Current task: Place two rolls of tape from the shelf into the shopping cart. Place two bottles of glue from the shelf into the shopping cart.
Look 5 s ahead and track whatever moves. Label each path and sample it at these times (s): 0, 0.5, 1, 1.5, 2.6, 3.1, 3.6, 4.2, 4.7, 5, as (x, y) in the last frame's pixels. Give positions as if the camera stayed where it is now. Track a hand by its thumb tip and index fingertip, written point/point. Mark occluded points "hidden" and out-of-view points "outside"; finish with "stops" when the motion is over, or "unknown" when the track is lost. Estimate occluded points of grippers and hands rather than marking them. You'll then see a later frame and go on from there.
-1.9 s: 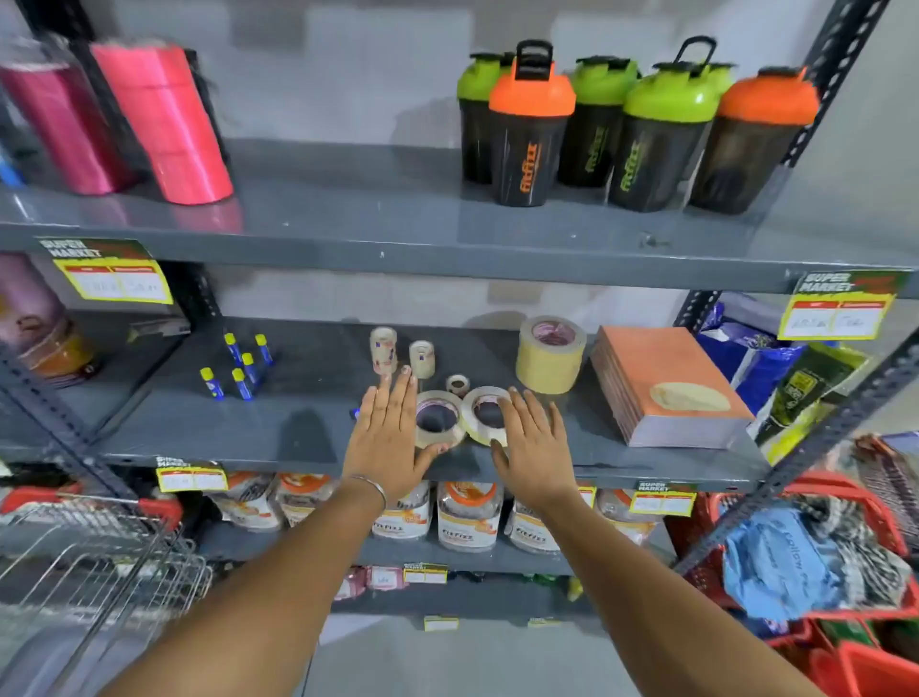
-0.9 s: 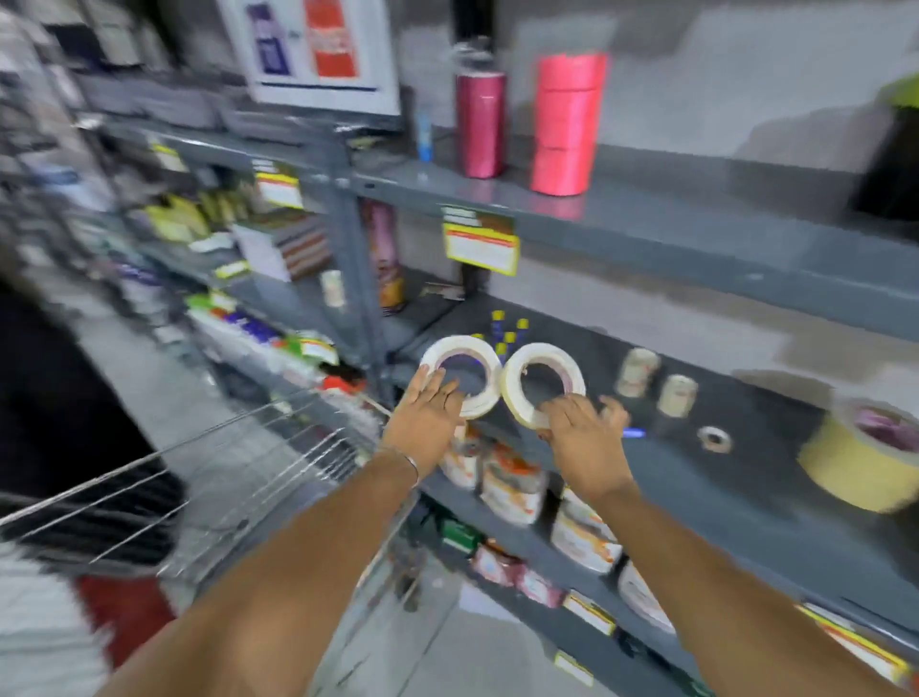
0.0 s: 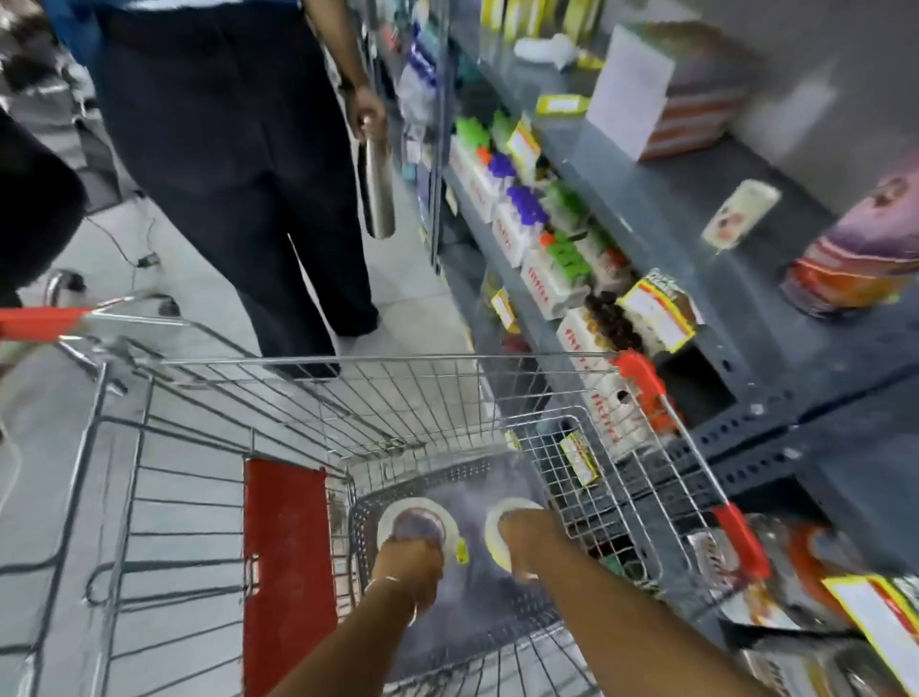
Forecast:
large white tape roll: (418, 532) (433, 570) stops
large white tape roll: (514, 533) (504, 553) stops
blue glue bottle with yellow cap: outside outside outside outside outside (574, 542) (400, 519) hidden hidden hidden
blue glue bottle with yellow cap: outside outside outside outside outside (728, 595) (472, 519) (447, 518) hidden hidden
left hand: (425, 575)/(425, 555) (439, 597)/(435, 571) (681, 615)/(664, 480) outside outside (578, 592)/(569, 554) (393, 541)/(394, 532) (382, 533)/(385, 532) (650, 508)/(666, 500) outside
right hand: (521, 560)/(515, 535) (506, 576)/(504, 559) (677, 608)/(712, 506) outside outside (805, 649)/(766, 598) (493, 517)/(482, 513) (457, 505)/(456, 496) (756, 596)/(729, 553) outside

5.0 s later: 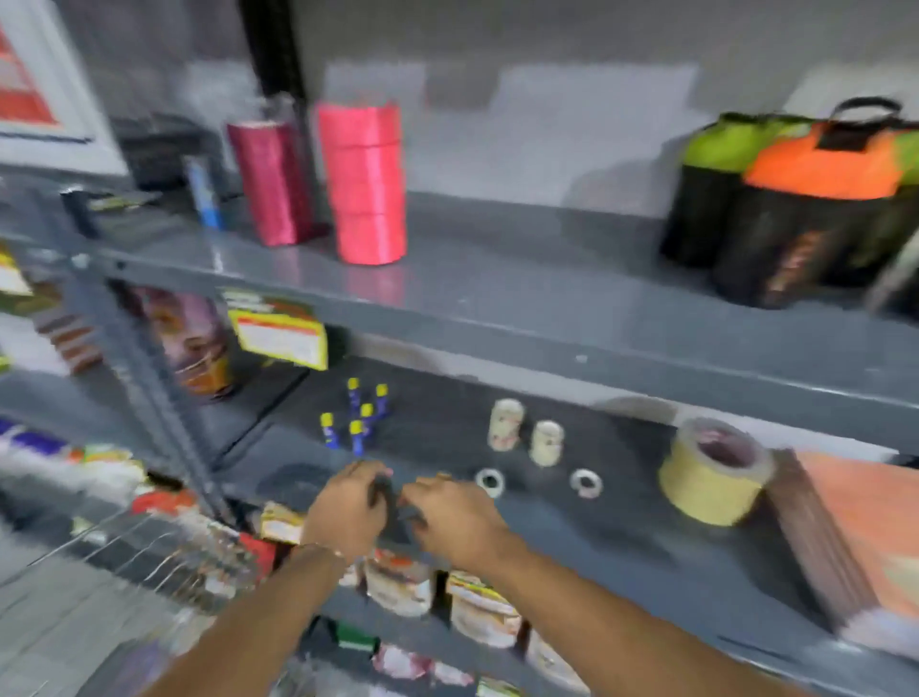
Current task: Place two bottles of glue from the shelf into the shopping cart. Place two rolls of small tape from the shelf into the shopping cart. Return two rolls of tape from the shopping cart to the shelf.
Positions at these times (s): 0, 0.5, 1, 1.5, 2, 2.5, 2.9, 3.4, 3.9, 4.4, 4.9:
large white tape roll: outside outside outside outside outside outside outside outside outside outside (407, 537)
large white tape roll: outside outside outside outside outside outside outside outside outside (98, 589) (483, 498)
small white tape roll: (490, 483) (482, 488) (475, 493) (44, 647) outside outside outside outside stops
small white tape roll: (584, 483) (586, 484) (545, 480) (150, 599) (80, 688) outside outside stops
left hand: (376, 498)/(387, 481) (529, 501)/(510, 464) (480, 502)/(480, 481) (52, 663)/(40, 629) outside outside outside outside outside outside (380, 518)/(367, 526)
right hand: (415, 523)/(411, 510) (596, 499)/(598, 476) (550, 494)/(551, 492) (146, 606)/(148, 592) (73, 691)/(85, 682) (131, 692)/(135, 692) (141, 683)/(121, 690) (161, 696)/(158, 688) (129, 696)/(132, 683) (128, 557)/(141, 543) (510, 490)/(525, 476)

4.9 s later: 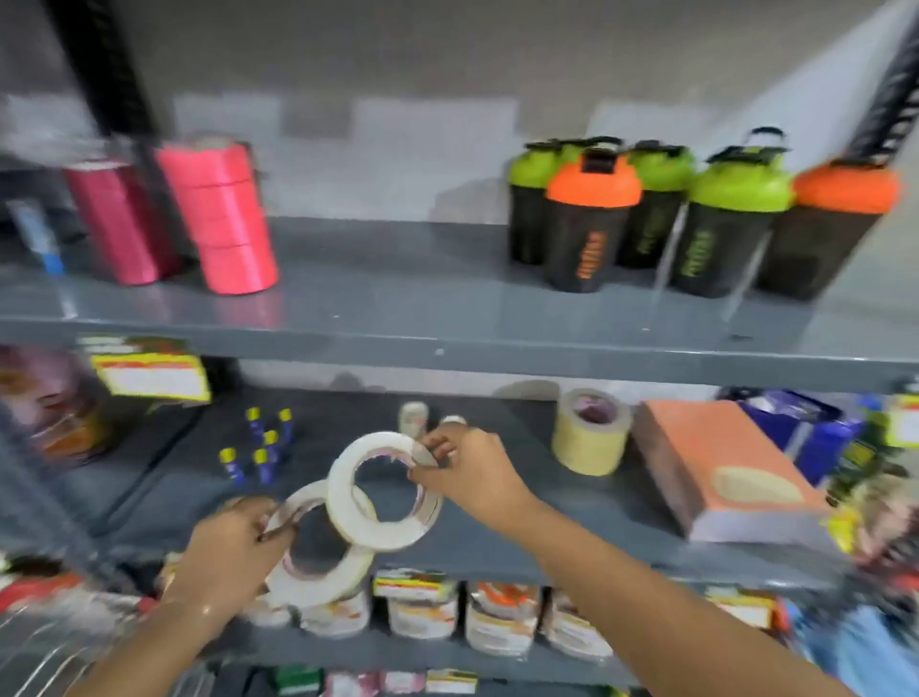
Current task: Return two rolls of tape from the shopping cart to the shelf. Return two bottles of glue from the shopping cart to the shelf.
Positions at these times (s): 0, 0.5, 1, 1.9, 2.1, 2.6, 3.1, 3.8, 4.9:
large white tape roll: (319, 543) (507, 485) (548, 440) (622, 404) (622, 404) (611, 403) hidden hidden hidden
large white tape roll: (383, 490) (611, 408) (610, 407) (614, 420) (615, 420) (609, 421) hidden hidden hidden
blue glue bottle with yellow cap: outside outside outside outside outside outside outside hidden (119, 557)
blue glue bottle with yellow cap: outside outside outside outside outside outside outside outside (151, 526)
left hand: (291, 534)/(279, 544) (476, 480)/(471, 484) (514, 436)/(505, 439) (591, 393)/(582, 402) (592, 385)/(580, 397) (415, 431)/(405, 449) outside outside (102, 562)/(97, 533)
right hand: (410, 479)/(423, 464) (629, 404)/(652, 410) (630, 408)/(646, 410) (636, 409)/(640, 419) (634, 403)/(641, 421) (440, 423)/(442, 408) outside outside (140, 551)/(131, 540)

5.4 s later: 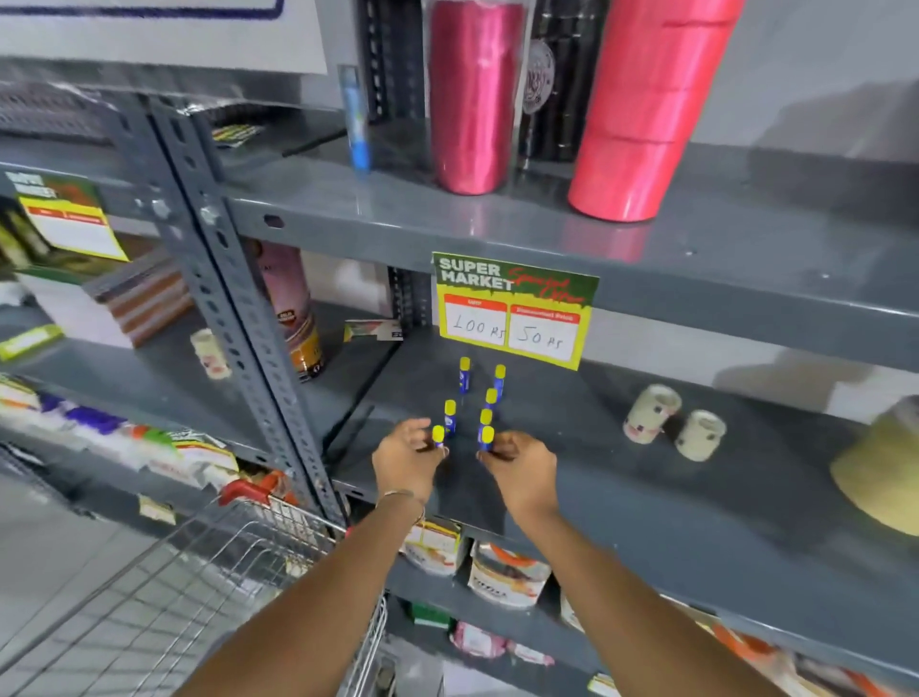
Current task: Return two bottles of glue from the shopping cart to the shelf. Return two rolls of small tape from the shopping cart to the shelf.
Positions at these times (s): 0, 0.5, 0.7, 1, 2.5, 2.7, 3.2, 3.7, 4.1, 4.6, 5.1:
small white tape roll: hidden hidden hidden hidden outside outside outside (544, 469) (694, 390) (673, 394) (672, 395)
small white tape roll: hidden hidden hidden hidden outside outside (148, 640) (623, 457) (765, 424) (725, 422) (724, 420)
left hand: (447, 456)/(431, 428) (445, 460)/(435, 437) (444, 460)/(434, 436) (445, 461)/(441, 446) outside outside outside (565, 512)/(543, 463) (710, 413)/(702, 369) (687, 404)/(678, 365) (685, 414)/(672, 382)
right hand: (479, 458)/(485, 452) (478, 461)/(482, 453) (473, 463)/(479, 455) (477, 466)/(482, 457) outside outside (150, 664)/(132, 627) (616, 494)/(616, 436) (745, 435)/(767, 399) (713, 430)/(731, 398) (708, 433)/(729, 392)

